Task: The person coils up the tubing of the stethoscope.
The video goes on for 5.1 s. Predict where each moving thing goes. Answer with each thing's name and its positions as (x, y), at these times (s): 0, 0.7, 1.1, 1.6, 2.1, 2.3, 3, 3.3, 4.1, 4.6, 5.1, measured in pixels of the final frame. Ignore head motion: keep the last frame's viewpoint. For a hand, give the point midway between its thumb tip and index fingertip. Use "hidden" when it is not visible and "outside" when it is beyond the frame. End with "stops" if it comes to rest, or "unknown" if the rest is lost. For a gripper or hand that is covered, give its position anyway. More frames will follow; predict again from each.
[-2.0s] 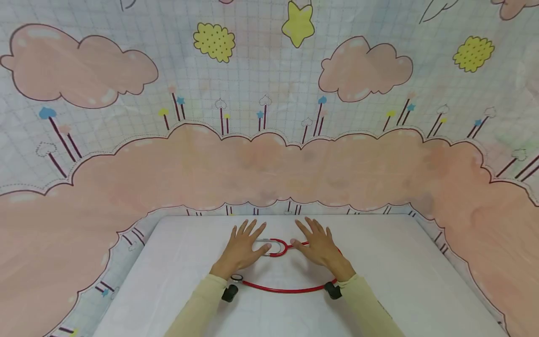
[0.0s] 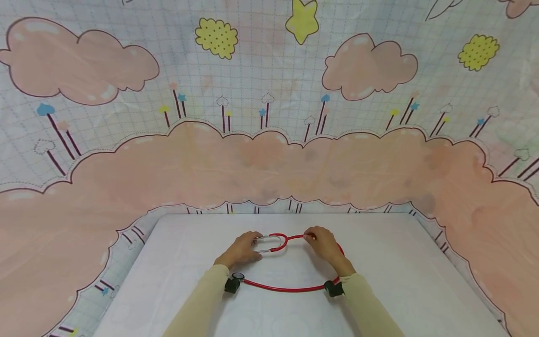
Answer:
red stethoscope: (286, 245) (287, 242) (284, 242) (288, 248) (291, 253) (293, 256) (301, 262) (302, 263) (297, 255) (285, 243) (274, 236)
left hand: (258, 248) (257, 250) (254, 248) (256, 252) (259, 258) (260, 261) (271, 268) (274, 268) (275, 257) (264, 246) (254, 234)
right hand: (298, 237) (300, 236) (303, 239) (307, 239) (305, 235) (301, 233) (289, 232) (286, 234) (286, 241) (281, 252) (280, 255)

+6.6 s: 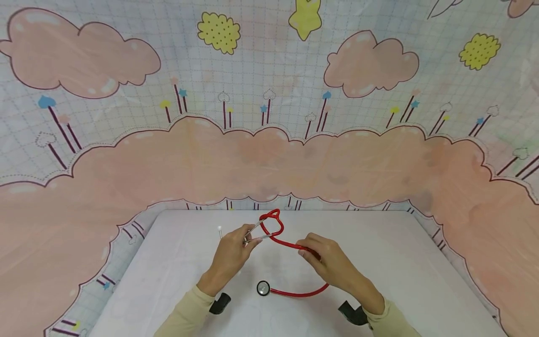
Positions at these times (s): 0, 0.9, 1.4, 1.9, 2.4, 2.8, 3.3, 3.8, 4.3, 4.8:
red stethoscope: (275, 236) (287, 249) (294, 258) (297, 262) (299, 261) (292, 253) (277, 231) (271, 224) (268, 221) (264, 218)
left hand: (254, 235) (267, 252) (274, 261) (276, 265) (278, 265) (272, 258) (260, 241) (255, 234) (252, 232) (249, 228)
right hand: (291, 252) (290, 236) (288, 237) (284, 238) (284, 237) (282, 237) (283, 239) (285, 247) (287, 252) (286, 258)

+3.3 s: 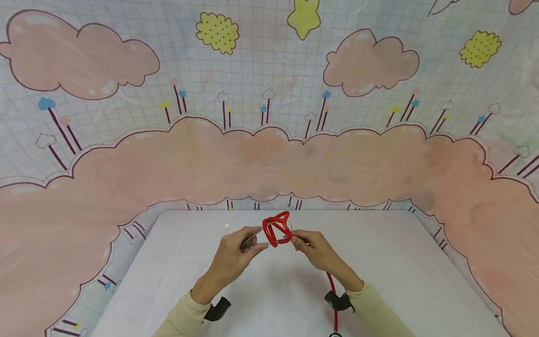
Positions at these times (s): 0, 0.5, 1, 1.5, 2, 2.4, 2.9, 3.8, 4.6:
red stethoscope: (277, 231) (271, 224) (268, 221) (264, 218) (264, 218) (265, 220) (269, 224) (282, 236) (291, 252)
left hand: (259, 241) (255, 234) (252, 232) (249, 228) (248, 228) (249, 228) (253, 232) (264, 242) (275, 257)
right hand: (283, 239) (286, 247) (287, 252) (286, 258) (288, 263) (287, 267) (285, 269) (291, 249) (292, 237)

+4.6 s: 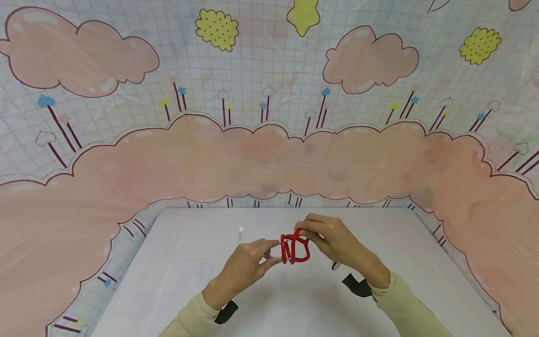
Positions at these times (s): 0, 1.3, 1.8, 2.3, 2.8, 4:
red stethoscope: (291, 249) (294, 253) (286, 243) (278, 234) (273, 230) (270, 228)
left hand: (275, 254) (279, 258) (270, 250) (264, 242) (261, 239) (257, 237)
right hand: (292, 234) (291, 237) (294, 244) (291, 246) (291, 256) (281, 275)

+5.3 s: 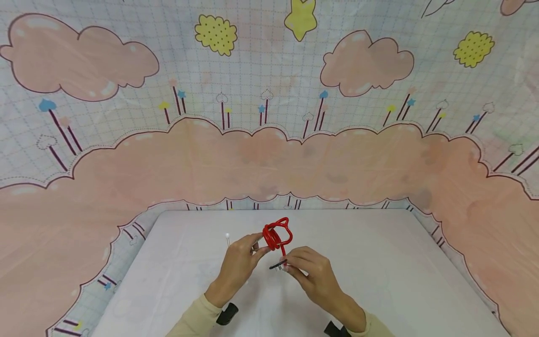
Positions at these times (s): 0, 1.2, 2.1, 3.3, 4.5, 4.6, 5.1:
red stethoscope: (275, 235) (280, 237) (284, 239) (289, 249) (285, 249) stops
left hand: (263, 243) (266, 243) (270, 245) (278, 256) (270, 254) stops
right hand: (276, 265) (284, 255) (283, 249) (292, 242) (291, 239) stops

